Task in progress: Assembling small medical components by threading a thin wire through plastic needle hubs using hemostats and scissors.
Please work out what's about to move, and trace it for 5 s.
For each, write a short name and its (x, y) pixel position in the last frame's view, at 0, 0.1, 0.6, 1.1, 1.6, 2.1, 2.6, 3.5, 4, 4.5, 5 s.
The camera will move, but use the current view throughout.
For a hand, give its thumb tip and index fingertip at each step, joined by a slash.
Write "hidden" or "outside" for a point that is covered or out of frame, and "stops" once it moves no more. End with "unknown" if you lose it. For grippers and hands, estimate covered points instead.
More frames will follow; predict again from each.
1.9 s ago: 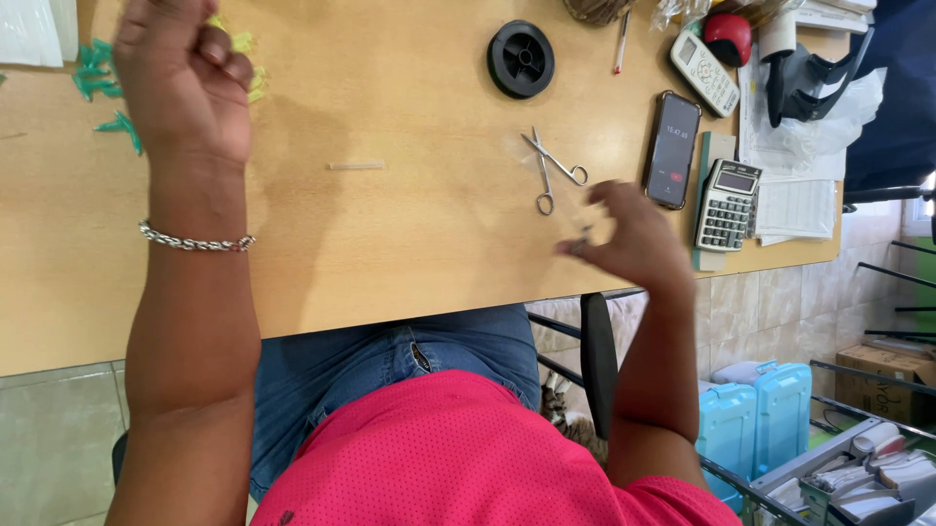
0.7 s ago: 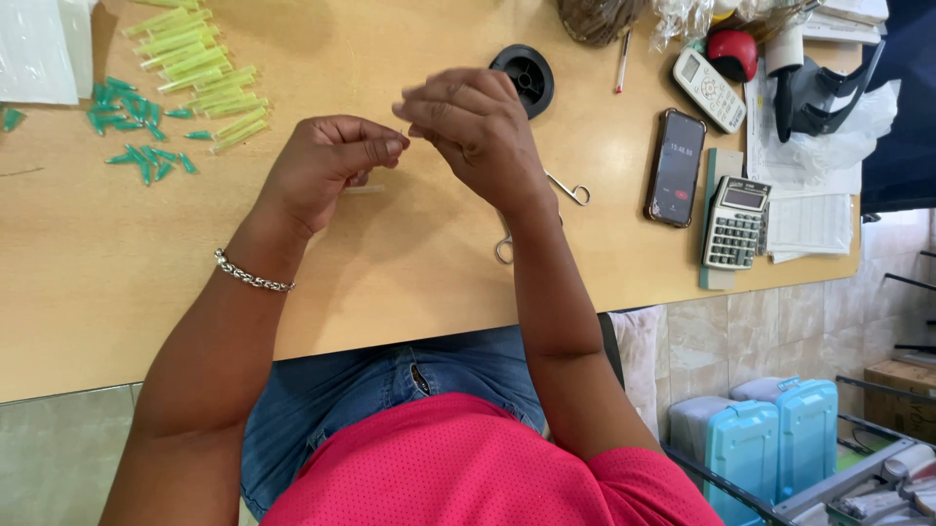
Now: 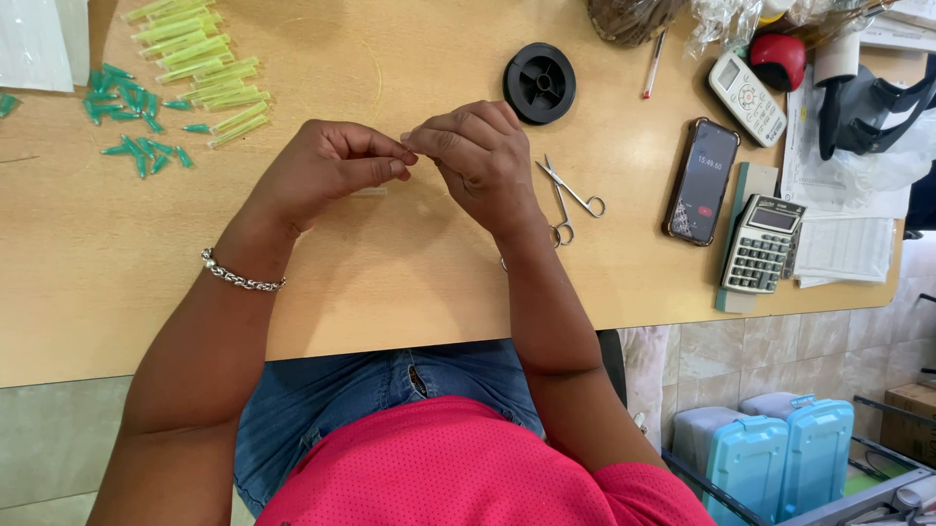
length of yellow thread: (380, 82) (380, 80) (379, 85) (379, 89) (378, 93) (359, 91) (361, 97) (396, 117) (383, 120) (408, 120) (391, 119)
left hand: (406, 172)/(413, 160) (404, 173)/(413, 161) (397, 147)/(403, 130) (402, 142)/(405, 119) (376, 115)/(379, 94) (362, 107)/(365, 78) (365, 118)/(370, 90) (394, 140)/(403, 117) (395, 149)/(398, 118) (403, 132)/(401, 149) (391, 131)/(405, 131)
right hand: (422, 134)/(407, 145) (421, 135)/(406, 143) (415, 142)/(407, 143) (418, 154)/(406, 156) (416, 149)/(409, 141) (410, 156)/(397, 150) (406, 155)/(396, 146) (413, 148)/(410, 146) (408, 149)/(405, 148) (421, 136)/(418, 136) (407, 138)/(404, 138)

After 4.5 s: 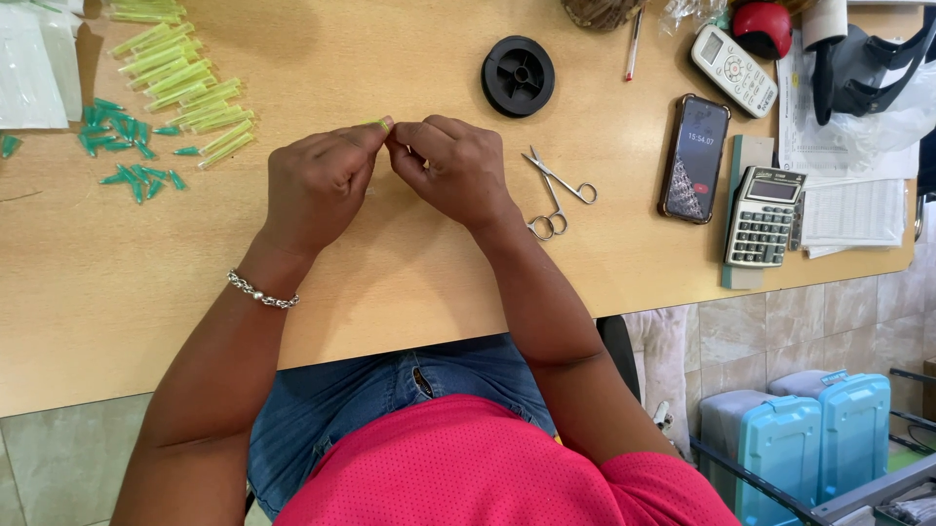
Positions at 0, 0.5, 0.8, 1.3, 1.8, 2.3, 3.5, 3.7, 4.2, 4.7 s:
length of yellow thread: (385, 123) (368, 123) (361, 124) (372, 144) (385, 169) (379, 187) (389, 151) (388, 151) (398, 139) (405, 148)
left hand: (381, 135)/(381, 152) (369, 135)/(382, 134) (371, 147)/(367, 128) (380, 175)/(379, 153) (374, 186)/(347, 134) (374, 195)/(353, 138) (386, 158)/(385, 159) (385, 158)/(386, 153) (380, 146)/(379, 146) (384, 149)/(388, 150)
right hand: (399, 137)/(396, 138) (386, 141)/(383, 141) (399, 134)/(396, 132) (386, 163)/(376, 116) (390, 191)/(368, 115) (379, 188)/(376, 185) (394, 147)/(396, 148) (394, 147)/(396, 147) (372, 185)/(386, 95) (381, 166)/(389, 96)

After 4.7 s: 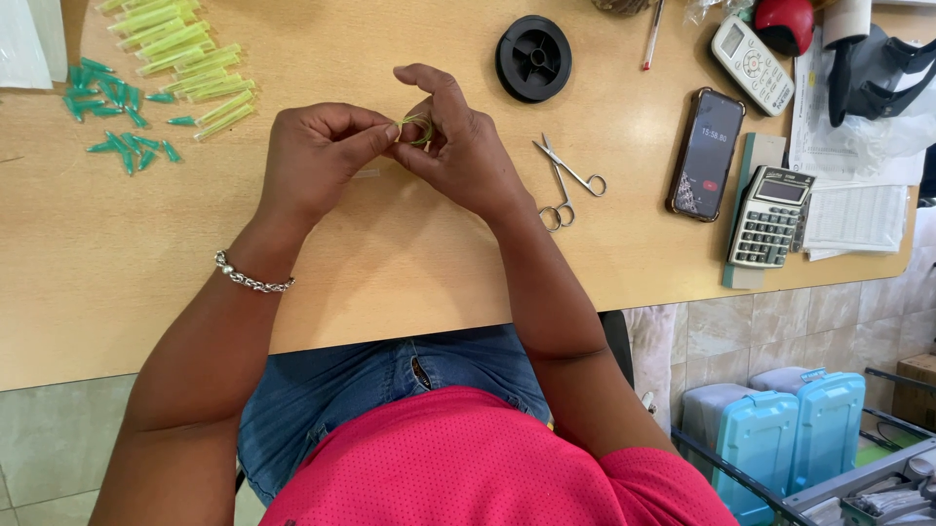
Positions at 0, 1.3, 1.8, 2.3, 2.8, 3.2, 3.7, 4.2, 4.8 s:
length of yellow thread: (417, 130) (399, 149) (399, 148) (381, 145) (401, 146) (394, 140) (377, 139) stops
left hand: (395, 130)/(399, 131) (385, 139)/(383, 137) (379, 142)/(379, 143) (376, 144)/(372, 152) (369, 141)/(374, 147) (372, 140)/(376, 148) (376, 139)/(373, 138) (373, 138)/(370, 145) (375, 145)/(373, 151)
right hand: (390, 147)/(403, 74) (383, 152)/(371, 123) (385, 149)/(374, 127) (385, 145)/(378, 134) (377, 155)/(364, 117) (383, 146)/(369, 119) (380, 145)/(371, 122) (381, 139)/(377, 130) (387, 138)/(384, 143)

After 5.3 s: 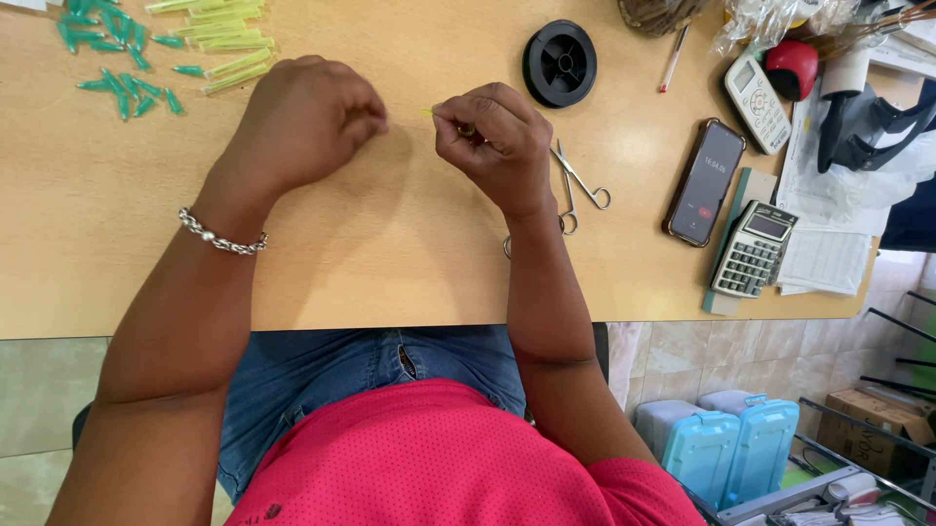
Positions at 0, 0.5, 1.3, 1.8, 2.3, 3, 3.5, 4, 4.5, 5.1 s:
clear plastic needle cap: (381, 135) (398, 113) (397, 117) (397, 113) (401, 114) (390, 109) (410, 123) (410, 128) (410, 124) (411, 111)
length of yellow thread: (429, 113) (419, 116) (412, 118) (410, 113) (413, 114) (414, 107) (419, 126) (417, 130) (417, 126) (421, 109)
left hand: (377, 124)/(378, 121) (397, 114)/(392, 108) (406, 123)/(399, 115) (402, 118)/(395, 110) (404, 117)/(398, 111) (397, 114)/(412, 106) (413, 129)/(403, 142) (412, 133)/(410, 138) (410, 120)/(438, 108) (409, 115)/(415, 88)
right hand: (449, 107)/(443, 120) (441, 112)/(436, 119) (430, 115)/(426, 120) (420, 114)/(422, 107) (416, 121)/(416, 99) (433, 109)/(428, 90) (409, 141)/(410, 109) (415, 139)/(420, 117) (413, 133)/(420, 115) (425, 114)/(437, 100)

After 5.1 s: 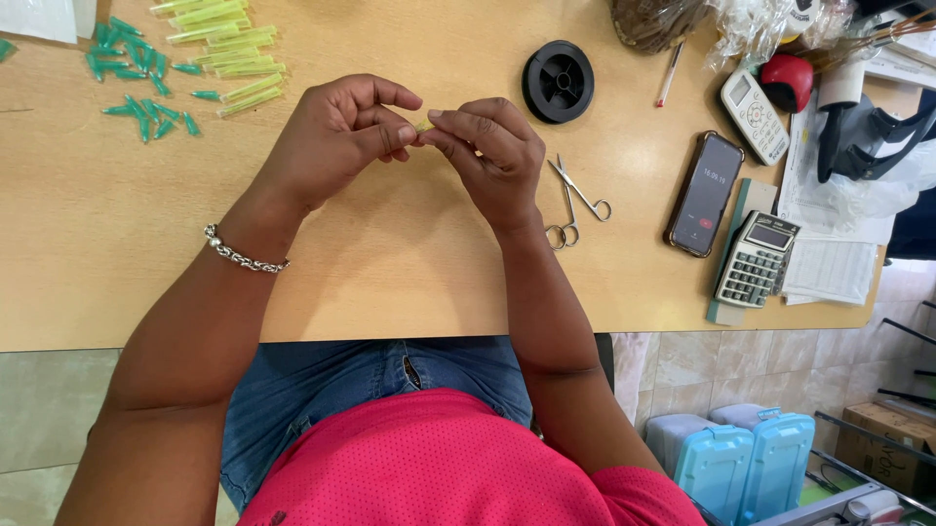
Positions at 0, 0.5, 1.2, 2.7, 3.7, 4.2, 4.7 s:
black spool of yellow thread: (557, 82) (557, 82) (557, 82) (567, 173) (560, 148) (510, 135) (537, 141)
left hand: (412, 133)/(418, 107) (411, 128)/(414, 105) (216, 9)/(236, 9) (462, 200)/(478, 210) (340, 169)/(352, 176) (485, 222)/(472, 165) (343, 166)/(352, 173)
right hand: (427, 131)/(438, 118) (422, 129)/(427, 114) (439, 113)/(422, 104) (568, 177)/(597, 156) (569, 148)/(586, 143) (523, 140)/(540, 131) (544, 141)/(567, 124)

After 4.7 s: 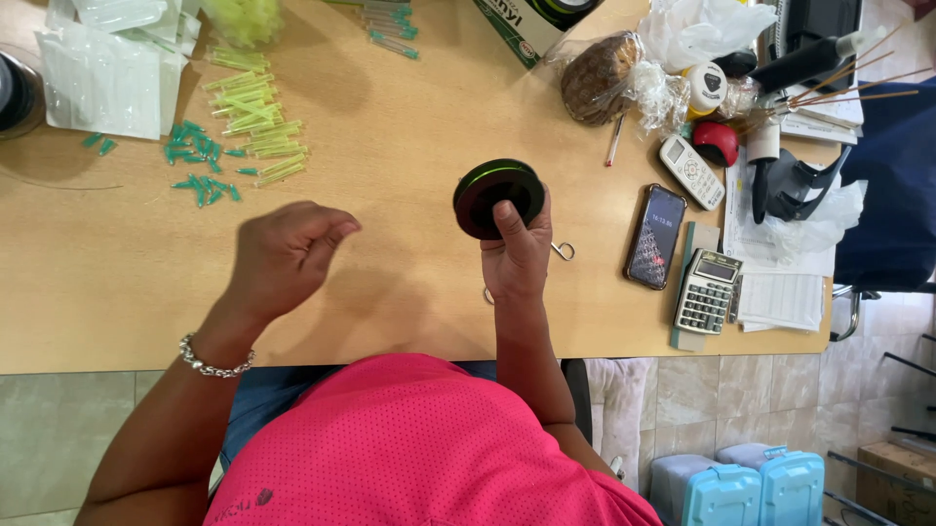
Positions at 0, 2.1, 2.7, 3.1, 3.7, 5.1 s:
small steel scissors: (559, 248) (559, 248) (559, 248) (559, 248) (559, 248) (516, 203)
black spool of yellow thread: (499, 199) (525, 181) (522, 179) (534, 143) (534, 127) (532, 129)
left hand: (352, 222)/(358, 226) (193, 191)/(95, 88) (489, 204)/(484, 191) (494, 171)/(495, 171) (495, 160)/(493, 162) (492, 161)/(492, 160)
right hand: (501, 199)/(518, 187) (496, 192)/(515, 186) (499, 188)/(520, 184) (518, 152)/(537, 152) (522, 126)/(563, 144) (521, 199)/(505, 224)

